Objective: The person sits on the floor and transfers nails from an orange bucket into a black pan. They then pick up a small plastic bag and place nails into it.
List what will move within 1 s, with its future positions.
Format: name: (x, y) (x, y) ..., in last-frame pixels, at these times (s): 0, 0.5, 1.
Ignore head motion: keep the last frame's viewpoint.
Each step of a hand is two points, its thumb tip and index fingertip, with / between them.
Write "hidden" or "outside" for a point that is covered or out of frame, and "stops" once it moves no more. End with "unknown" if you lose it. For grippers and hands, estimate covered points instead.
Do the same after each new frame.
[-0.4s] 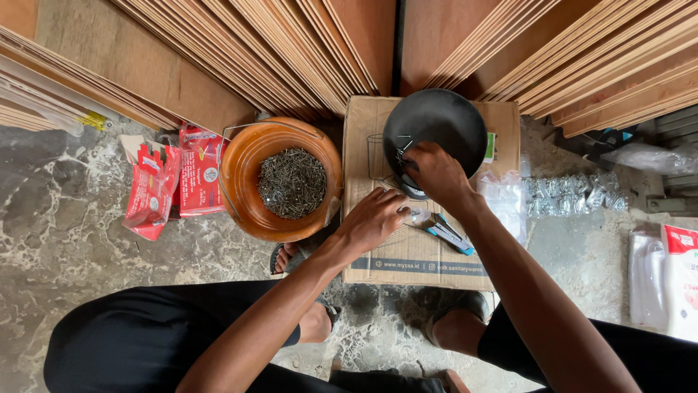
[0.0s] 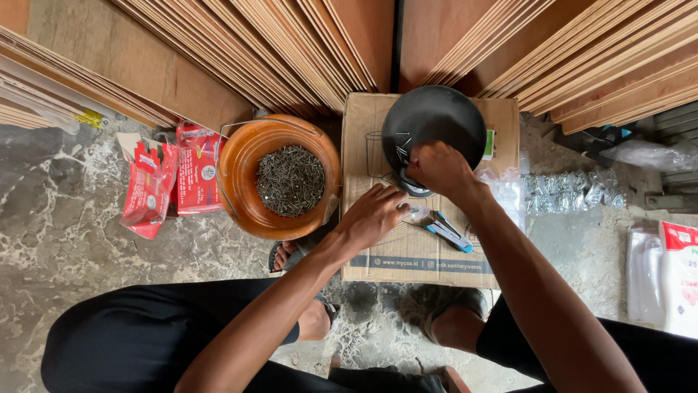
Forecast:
pinch of nails: (405, 160) (420, 203) (415, 206)
right hand: (405, 168)/(416, 168) (423, 213)/(429, 209) (415, 212)/(423, 210)

